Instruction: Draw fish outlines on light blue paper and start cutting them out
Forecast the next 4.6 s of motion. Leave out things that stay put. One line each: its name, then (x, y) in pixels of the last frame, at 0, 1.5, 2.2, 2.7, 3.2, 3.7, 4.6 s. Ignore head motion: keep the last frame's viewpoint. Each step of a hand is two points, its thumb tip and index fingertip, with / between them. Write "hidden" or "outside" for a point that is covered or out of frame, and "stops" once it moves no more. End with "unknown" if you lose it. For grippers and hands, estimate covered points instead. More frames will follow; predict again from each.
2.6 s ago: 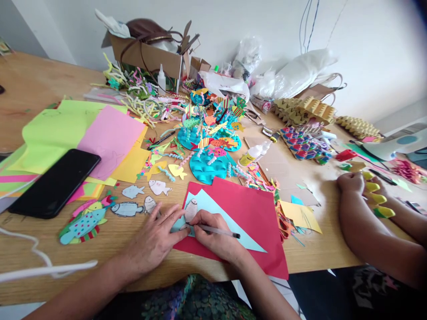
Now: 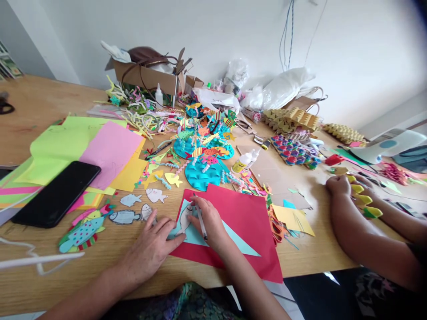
pen with black tip: (202, 222) (225, 250) (225, 253) (227, 252) (227, 233) (223, 230) (210, 228)
long white paper fish template: (185, 219) (85, 246) (91, 247) (95, 247) stops
small grey paper fish template: (147, 212) (147, 212) (147, 212) (152, 215) (193, 215) (204, 223) (201, 222)
left hand: (173, 238)/(184, 236) (95, 234)/(103, 229) (140, 217)/(156, 212) (143, 212)/(148, 212) (188, 210)/(198, 207) (202, 211)/(203, 208) (185, 239)/(197, 238)
right hand: (191, 217)/(188, 200) (211, 228)/(207, 227) (212, 230)/(207, 229) (214, 230)/(209, 229) (209, 216)/(207, 212) (209, 220)/(209, 215) (205, 222)/(203, 215)

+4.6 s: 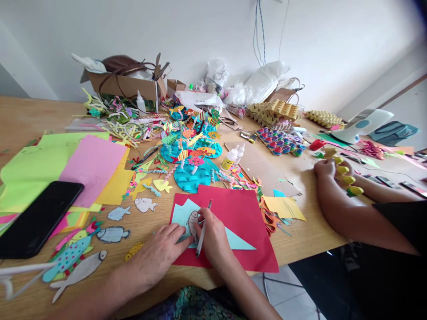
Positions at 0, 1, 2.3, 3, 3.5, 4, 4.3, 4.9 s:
left hand: (180, 245)/(192, 242) (181, 248)/(191, 243) (172, 247)/(190, 242) (171, 247)/(190, 242) (169, 240)/(189, 240) (176, 242)/(194, 241) (174, 242)/(192, 240) (164, 233)/(183, 234)
right hand: (198, 224)/(195, 218) (197, 230)/(193, 222) (195, 238)/(192, 222) stops

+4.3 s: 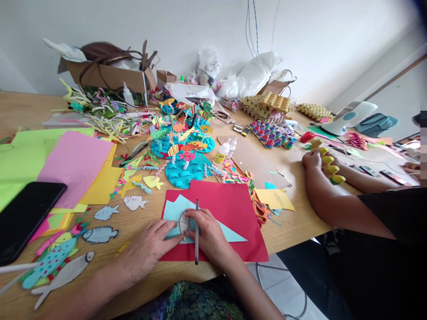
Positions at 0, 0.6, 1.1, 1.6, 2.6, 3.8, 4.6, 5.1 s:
pen with black tip: (197, 232) (197, 231) (198, 230) (199, 231) (211, 231) (202, 225) stops
left hand: (166, 239)/(185, 236) (155, 230)/(174, 230) (170, 243)/(182, 237) (168, 238)/(182, 236) (178, 241)/(188, 237) stops
right hand: (187, 233)/(183, 217) (186, 234)/(183, 219) (189, 231)/(184, 218) (190, 230)/(184, 218) (192, 219)/(187, 212) (187, 225)/(184, 227) (185, 227)/(182, 229) (186, 224)/(183, 225)

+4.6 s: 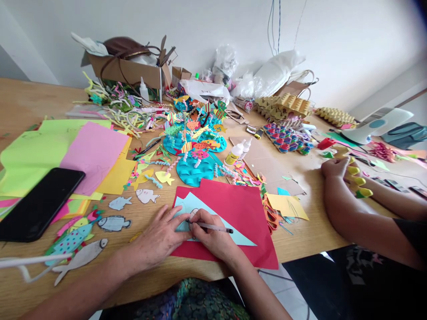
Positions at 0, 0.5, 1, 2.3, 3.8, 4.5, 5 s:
pen with black tip: (209, 226) (210, 224) (211, 223) (214, 235) (206, 231) (208, 230) (211, 232)
left hand: (182, 237)/(194, 237) (183, 238)/(193, 236) (183, 238)/(195, 235) (186, 240)/(196, 233) (186, 245)/(195, 235) (187, 237)/(197, 228) (185, 239)/(195, 230)
right hand: (195, 225)/(191, 227) (195, 222)/(192, 222) (195, 223)/(192, 223) (202, 220)/(193, 218) (195, 224)/(190, 213) (196, 222)/(191, 212) (195, 224)/(190, 219)

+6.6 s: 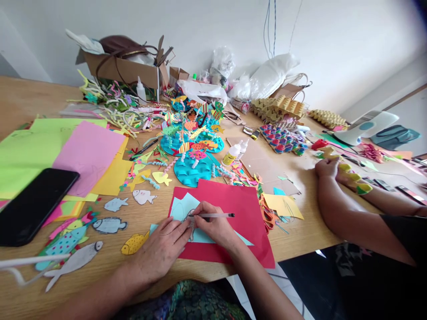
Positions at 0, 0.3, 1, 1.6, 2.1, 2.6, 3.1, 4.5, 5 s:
pen with black tip: (212, 215) (209, 216) (209, 215) (213, 212) (215, 212) (218, 218) (218, 227) (219, 233) (221, 239)
left hand: (181, 240)/(194, 229) (183, 240)/(195, 228) (184, 239)/(194, 226) (184, 236)/(195, 226) (188, 234)/(196, 225) stops
right hand: (195, 217)/(193, 217) (194, 219)/(192, 219) (195, 217)/(192, 216) (199, 213)/(196, 213) (200, 211)/(199, 213) (204, 215)/(201, 216) (204, 223)/(202, 225) (204, 227)/(201, 229) (205, 232)/(203, 236)

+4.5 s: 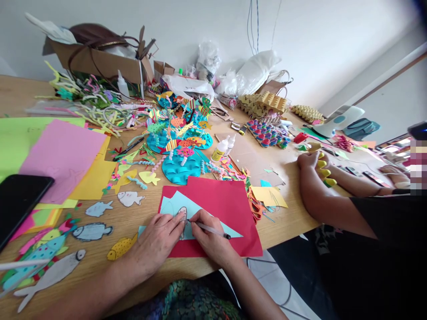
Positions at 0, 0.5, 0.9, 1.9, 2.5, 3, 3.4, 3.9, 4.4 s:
pen with black tip: (209, 228) (211, 234) (212, 235) (210, 231) (210, 232) (209, 241) (209, 245) (210, 247) (215, 242)
right hand: (194, 224)/(192, 226) (196, 229)/(193, 232) (196, 230)/(193, 232) (195, 227)/(191, 229) (195, 228)/(191, 229) (193, 236)/(190, 239) (193, 238)/(189, 241) (194, 242)/(191, 246) (196, 240)/(194, 244)

